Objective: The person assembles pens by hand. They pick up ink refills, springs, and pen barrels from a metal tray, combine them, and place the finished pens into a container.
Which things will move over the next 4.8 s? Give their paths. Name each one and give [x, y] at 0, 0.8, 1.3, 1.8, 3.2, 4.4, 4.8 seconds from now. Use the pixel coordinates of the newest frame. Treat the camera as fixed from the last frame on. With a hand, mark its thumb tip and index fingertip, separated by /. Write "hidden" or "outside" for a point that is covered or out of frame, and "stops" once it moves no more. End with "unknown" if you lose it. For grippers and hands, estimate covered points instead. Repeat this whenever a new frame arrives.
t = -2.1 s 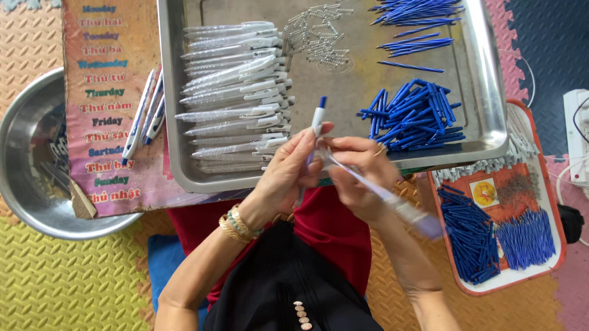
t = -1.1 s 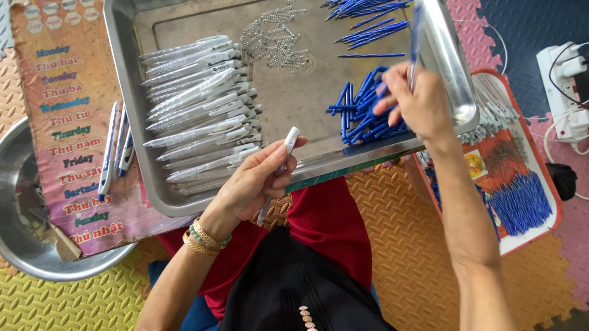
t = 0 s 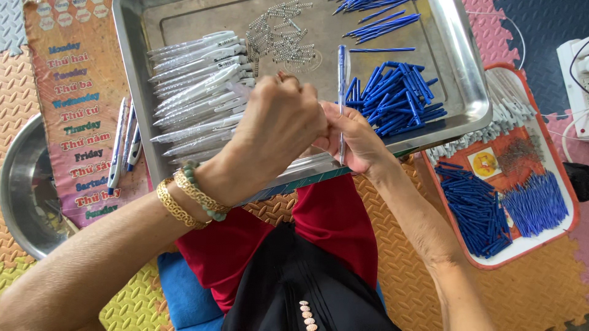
clear pen with blue grip: [341, 103] [403, 83] [441, 29] [392, 21] [375, 15] [327, 109] [362, 109]
white and clear pen barrel: [276, 106] [282, 103] [207, 87] [197, 88] [184, 79] stops
white and clear pen barrel: [117, 143] [117, 143] [117, 143] [117, 143] [112, 144] [252, 193] [267, 183]
thin blue ink refill: hidden [324, 109] [382, 44] hidden hidden hidden hidden
blue pen plunger: [110, 191] [110, 191] hidden hidden [105, 192] hidden [290, 135]
left hand: [297, 114]/[287, 137] [304, 122]/[302, 102] [223, 86]/[218, 91] [228, 85]/[220, 85] [133, 125]/[124, 119] [239, 192]/[250, 181] [276, 181]/[289, 161]
right hand: [321, 107]/[311, 114] [367, 100]/[361, 98] [415, 34]/[408, 37] [373, 30]/[366, 31] [375, 29]/[385, 37] [300, 140]/[295, 148] [350, 121]/[309, 127]

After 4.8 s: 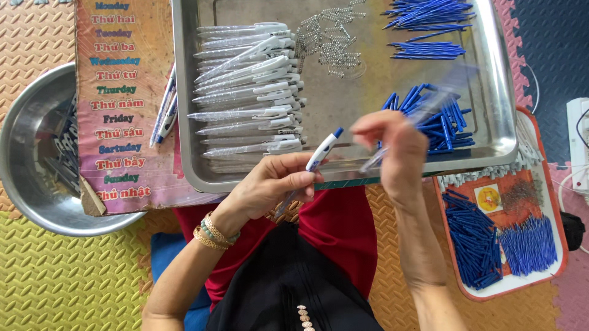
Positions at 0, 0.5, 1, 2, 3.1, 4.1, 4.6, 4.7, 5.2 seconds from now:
clear pen with blue grip: [416, 120] [402, 164] [395, 171] [398, 181] [372, 208] [412, 63] [461, 74] [448, 82] [418, 65]
white and clear pen barrel: [306, 175] [310, 165] [312, 165] [317, 169] [321, 162] [340, 150] [321, 156] [322, 153] [322, 143]
thin blue ink refill: hidden hidden hidden hidden hidden hidden [356, 116] [357, 114] [366, 105]
blue pen plunger: [338, 132] [331, 121] [329, 120] [334, 118] [339, 112] [378, 115] [442, 99] [435, 100] hidden
left hand: [310, 175]/[322, 158] [315, 165]/[325, 150] [318, 166]/[327, 148] [324, 167]/[333, 150] [329, 160]/[331, 139] [339, 142]/[355, 129] [331, 142]/[349, 140] [332, 139]/[349, 139] [339, 128]/[351, 130]
right hand: [404, 128]/[356, 128] [339, 156]/[355, 156] [329, 158]/[345, 157] [336, 159]/[352, 162] [327, 159]/[340, 169] [385, 90]/[369, 108] [439, 84]/[431, 97] [436, 93]/[432, 103] [392, 85]/[386, 96]

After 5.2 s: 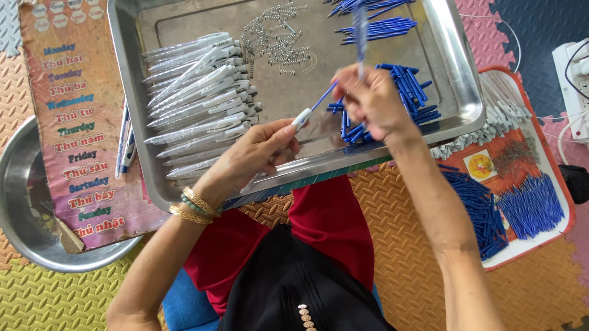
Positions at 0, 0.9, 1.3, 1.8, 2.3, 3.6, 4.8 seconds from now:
clear pen with blue grip: [361, 51] [419, 16] [424, 19] [449, 17] [462, 94] [435, 104] [337, 142]
white and clear pen barrel: [276, 147] [315, 71] [323, 64] [293, 62] [167, 31] [182, 23] [182, 23]
white and clear pen barrel: [121, 138] [121, 138] [121, 138] [121, 138] hidden [120, 134] [261, 203]
thin blue ink refill: [321, 99] [363, 45] [369, 45] [381, 50] [394, 54] stops
left hand: [292, 129]/[309, 127] [329, 72]/[322, 77] [340, 69]/[332, 67] [304, 67]/[304, 55] [188, 32]/[193, 11] [133, 127]/[134, 115] [272, 196]/[290, 174]
right hand: [340, 76]/[337, 87] [398, 17]/[393, 29] [402, 19]/[396, 32] [431, 10]/[424, 17] [465, 87]/[422, 94] [441, 95]/[402, 101] [311, 160]/[299, 152]

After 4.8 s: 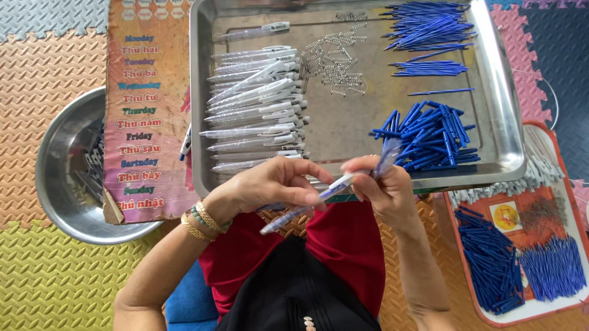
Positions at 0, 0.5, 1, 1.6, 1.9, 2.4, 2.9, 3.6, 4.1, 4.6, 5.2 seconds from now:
clear pen with blue grip: [385, 161] [432, 170] [409, 183] [404, 188] [369, 218] [403, 141] [449, 96] [402, 115] [467, 79] [494, 61] [375, 87]
white and clear pen barrel: [308, 204] [323, 178] [325, 177] [325, 177] [324, 174] [330, 169] [328, 169] [332, 154] [330, 131] [318, 114] [330, 84]
thin blue ink refill: hidden hidden hidden hidden hidden hidden [357, 135] [361, 125] [393, 101] [451, 63] [434, 83]
blue pen plunger: hidden [335, 127] [333, 131] [335, 128] [336, 126] [353, 132] [386, 117] [382, 130] hidden hidden hidden
left hand: [316, 201]/[333, 183] [326, 179]/[337, 164] [332, 181]/[338, 159] [334, 180]/[339, 157] [333, 174]/[338, 151] [333, 164]/[346, 151] [335, 156]/[348, 144] [343, 145]/[350, 133] [343, 126]/[341, 137] [331, 114]/[323, 136] [321, 69]/[316, 92]
right hand: [357, 174]/[346, 164] [390, 171]/[394, 169] [344, 168]/[355, 169] [339, 167]/[351, 168] [327, 177]/[335, 180] [360, 127]/[346, 125] [418, 91]/[406, 98] [386, 125]/[380, 126] [436, 82]/[423, 90] [474, 57]/[463, 63] [357, 79]/[340, 88]

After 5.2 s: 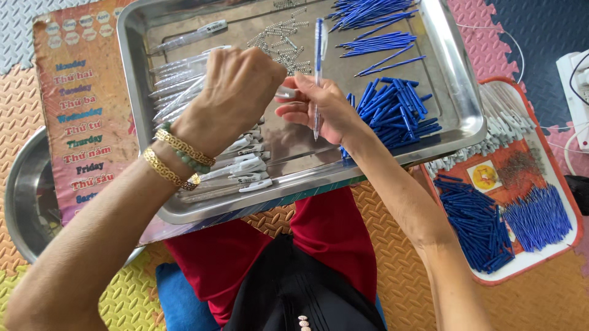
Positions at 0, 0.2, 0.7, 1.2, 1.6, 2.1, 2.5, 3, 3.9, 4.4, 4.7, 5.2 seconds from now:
clear pen with blue grip: [318, 78] [314, 76] [286, 58] [312, 53] [318, 95] [293, 72] [248, 171] [278, 184] [354, 183] [353, 191] [338, 212] [377, 176]
white and clear pen barrel: [258, 88] [244, 64] [159, 63] [169, 58] [177, 55] stops
white and clear pen barrel: [137, 170] [137, 170] [137, 170] [137, 170] [137, 170] [115, 145] [172, 165] [225, 157] [267, 190] stops
blue pen plunger: [137, 185] [137, 185] [137, 185] [137, 185] [137, 185] [124, 189] [125, 193] [201, 123] [262, 142] [265, 141] [264, 140] [272, 132]
left hand: [257, 70]/[254, 96] [262, 86]/[259, 84] [195, 61]/[195, 50] [158, 61]/[160, 47] [136, 159]/[132, 148] [134, 170]/[123, 157] [160, 181]/[164, 154] [235, 160]/[236, 133] [285, 194]/[280, 157] [288, 193]/[280, 156] [285, 190]/[277, 159] [286, 183]/[284, 150]
right hand: [296, 74]/[284, 86] [289, 75]/[279, 87] [290, 78]/[287, 82] [302, 70]/[295, 66] [298, 120]/[293, 125] [280, 89]/[284, 102] [245, 153]/[226, 128] [257, 186]/[252, 190] [285, 181]/[296, 179] [283, 180]/[294, 179] [277, 187]/[284, 188] [308, 167]/[312, 179]

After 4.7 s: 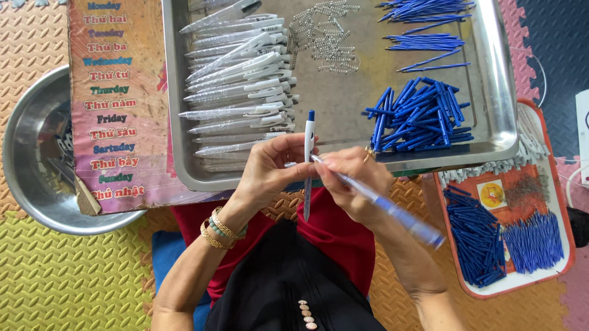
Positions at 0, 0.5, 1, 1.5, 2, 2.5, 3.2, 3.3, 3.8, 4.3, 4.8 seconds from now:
clear pen with blue grip: [377, 200] [430, 169] [408, 54] [466, 56] [417, 94] [400, 91] [445, 79] [456, 72] [459, 42] [432, 58] [492, 142]
white and clear pen barrel: [308, 166] [311, 165] [308, 161] [301, 164] [316, 121] [299, 86] [327, 87] [326, 84] [298, 73] [306, 51] [227, 14]
thin blue ink refill: hidden hidden hidden hidden hidden [349, 104] [370, 100] [374, 97] [422, 51] hidden hidden
blue pen plunger: [311, 115] [324, 108] [350, 114] [421, 104] hidden hidden hidden hidden hidden hidden hidden
left hand: [321, 170]/[316, 138] [326, 162]/[325, 130] [323, 159]/[331, 133] [318, 162]/[331, 158] [319, 135]/[328, 122] [306, 95]/[308, 90] [342, 99]/[336, 95] [342, 90]/[331, 91] [314, 96]/[299, 91] [313, 68]/[308, 73] [260, 41]/[261, 34]
right hand: [317, 165]/[325, 167] [358, 149]/[357, 162] [369, 88]/[355, 103] [436, 79]/[429, 92] [382, 95]/[359, 105] [362, 106]/[351, 106] [398, 98]/[386, 100] [407, 93]/[397, 94] [451, 48]/[444, 41] [443, 63]/[441, 59] [460, 109]/[426, 100]

